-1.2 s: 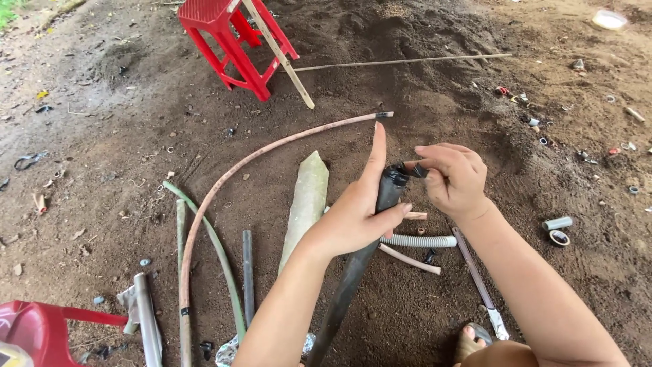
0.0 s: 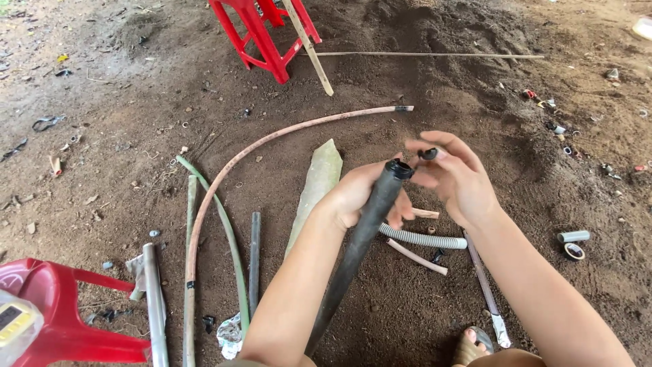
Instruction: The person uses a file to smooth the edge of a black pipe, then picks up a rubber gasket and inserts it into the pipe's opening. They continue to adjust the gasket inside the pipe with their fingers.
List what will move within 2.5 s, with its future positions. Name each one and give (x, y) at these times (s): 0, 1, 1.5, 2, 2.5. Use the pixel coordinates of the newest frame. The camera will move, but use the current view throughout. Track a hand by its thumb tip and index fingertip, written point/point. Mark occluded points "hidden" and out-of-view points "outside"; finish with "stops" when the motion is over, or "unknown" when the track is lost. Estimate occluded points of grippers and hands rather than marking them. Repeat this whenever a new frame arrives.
black rubber gasket strip: (426, 155) (373, 144) (360, 144) (358, 141) (350, 140)
left hand: (396, 149)/(409, 181) (371, 143)/(368, 150) (371, 145)/(370, 152) (366, 146)/(364, 153) (357, 143)/(356, 149)
right hand: (438, 151)/(426, 133) (410, 170)/(391, 174) (387, 189)/(384, 193) (385, 189)/(381, 188) (381, 189)/(375, 190)

